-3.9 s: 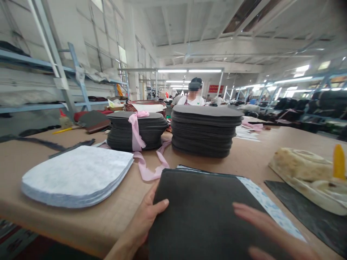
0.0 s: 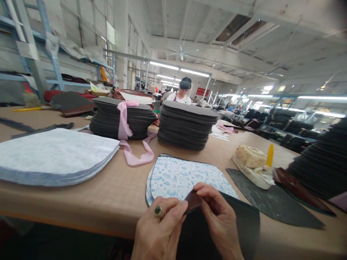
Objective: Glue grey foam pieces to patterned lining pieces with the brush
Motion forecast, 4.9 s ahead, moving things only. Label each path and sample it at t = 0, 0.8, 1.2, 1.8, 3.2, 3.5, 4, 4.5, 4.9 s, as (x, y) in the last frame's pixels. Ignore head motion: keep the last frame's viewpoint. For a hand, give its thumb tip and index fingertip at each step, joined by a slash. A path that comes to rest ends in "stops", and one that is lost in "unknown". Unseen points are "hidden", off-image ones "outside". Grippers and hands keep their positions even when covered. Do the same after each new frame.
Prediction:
dark grey layered panel with brown leather and green lining: (217, 227) (216, 231) (199, 228) (214, 202) (216, 193) (204, 180) (208, 182) (208, 177) (200, 169)
left hand: (176, 214)/(188, 206) (189, 217)/(200, 208) (175, 200)/(181, 201) (164, 181)/(162, 182) (186, 184)/(184, 193) (176, 179)/(171, 187) (183, 196)/(194, 180) (185, 183)/(191, 192) (182, 181)/(186, 189)
right hand: (200, 200)/(199, 199) (203, 202)/(204, 201) (212, 196)/(212, 185) (225, 152)/(221, 145) (192, 181)/(195, 189) (206, 171)/(208, 179) (195, 174)/(198, 182) (192, 184)/(202, 192) (204, 170)/(209, 179)

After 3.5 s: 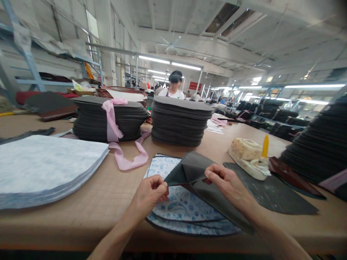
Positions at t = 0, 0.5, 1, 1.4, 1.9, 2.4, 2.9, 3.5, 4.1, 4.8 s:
dark grey layered panel with brown leather and green lining: (203, 182) (207, 184) (207, 177) (197, 169) (197, 171) (187, 163) (188, 167) (191, 169) (199, 175) (198, 188)
left hand: (172, 184)/(168, 194) (182, 202)/(192, 184) (183, 187)/(190, 195) (179, 184)/(184, 192) (185, 186)/(189, 190) (171, 165)/(169, 170) (167, 163)/(164, 169) (172, 168)/(169, 174) (180, 180)/(184, 187) (181, 186)/(186, 193)
right hand: (204, 172)/(207, 180) (193, 176)/(197, 185) (191, 187)/(201, 196) (202, 170)/(208, 181) (193, 169)/(195, 179) (209, 180)/(201, 179) (206, 169)/(201, 175) (212, 172)/(205, 176) (215, 178)/(203, 172) (197, 192)/(191, 192)

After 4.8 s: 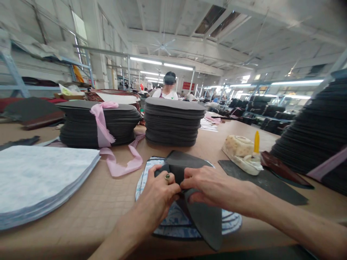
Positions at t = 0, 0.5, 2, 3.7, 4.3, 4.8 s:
dark grey layered panel with brown leather and green lining: (192, 191) (215, 206) (203, 180) (199, 181) stops
left hand: (176, 190)/(181, 197) (181, 195)/(183, 201) (172, 204)/(175, 213) (176, 210)/(181, 210) unknown
right hand: (192, 196)/(186, 196) (198, 207)/(191, 203) (208, 161)/(208, 159) (192, 203)/(185, 208) (192, 199)/(187, 201) (193, 200)/(189, 204)

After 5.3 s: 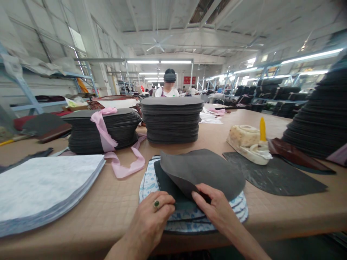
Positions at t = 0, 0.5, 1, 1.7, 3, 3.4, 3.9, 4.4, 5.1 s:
dark grey layered panel with brown leather and green lining: (200, 175) (199, 179) (197, 181) (192, 124) hidden hidden (172, 175) (178, 184) (179, 181)
yellow-handled glue brush: (263, 133) (263, 133) (263, 133) hidden (286, 130) (302, 139) (297, 144) (300, 143) (206, 144)
left hand: (168, 208)/(177, 214) (139, 201)/(144, 195) (158, 184)/(159, 163) (152, 145)/(141, 128) unknown
right hand: (194, 192)/(191, 200) (192, 194)/(193, 202) (209, 204)/(199, 200) (243, 142)/(230, 136) (271, 135)/(272, 140) (285, 141)/(280, 141) (283, 146)/(281, 141) (278, 147)/(272, 141) (197, 150)/(195, 150)

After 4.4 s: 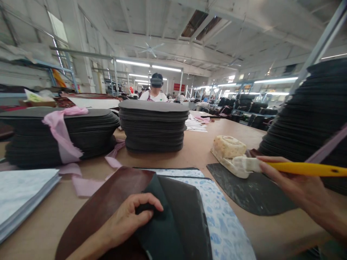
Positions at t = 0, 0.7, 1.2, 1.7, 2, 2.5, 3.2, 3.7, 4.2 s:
dark grey layered panel with brown leather and green lining: (152, 217) (154, 213) (152, 216) (149, 218) (146, 219) (141, 223) (142, 227) (136, 224) (137, 222)
yellow-handled glue brush: (287, 168) (186, 162) (187, 161) (195, 159) (177, 210) (174, 205) (155, 165) (138, 212) (145, 204)
left hand: (153, 215)/(161, 215) (146, 206)/(151, 214) (139, 205)/(144, 215) (144, 200)/(150, 186) (137, 207)/(143, 192) (119, 224)/(124, 229) (123, 220)/(130, 204) (115, 214)/(137, 190) (112, 206)/(123, 200)
right hand: (264, 168)/(256, 159) (180, 169)/(177, 168) (180, 167)/(178, 168) (185, 159)/(182, 156) (173, 207)/(167, 204) (177, 203)/(167, 195) (154, 166)/(151, 152) (150, 215)/(143, 200) (155, 201)/(147, 187)

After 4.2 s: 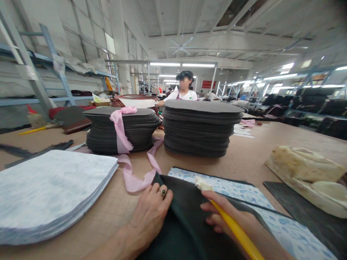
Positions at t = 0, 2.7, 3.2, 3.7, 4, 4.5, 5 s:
dark grey layered panel with brown leather and green lining: (187, 224) hidden hidden (201, 238) (199, 238) (214, 257) (207, 259)
yellow-handled glue brush: (228, 220) (305, 197) outside (296, 199) (345, 217) hidden hidden
right hand: (214, 211)/(201, 191) (275, 194)/(271, 197) (310, 231)/(320, 253) (275, 197)/(279, 209) (305, 215)/(309, 231) outside unknown

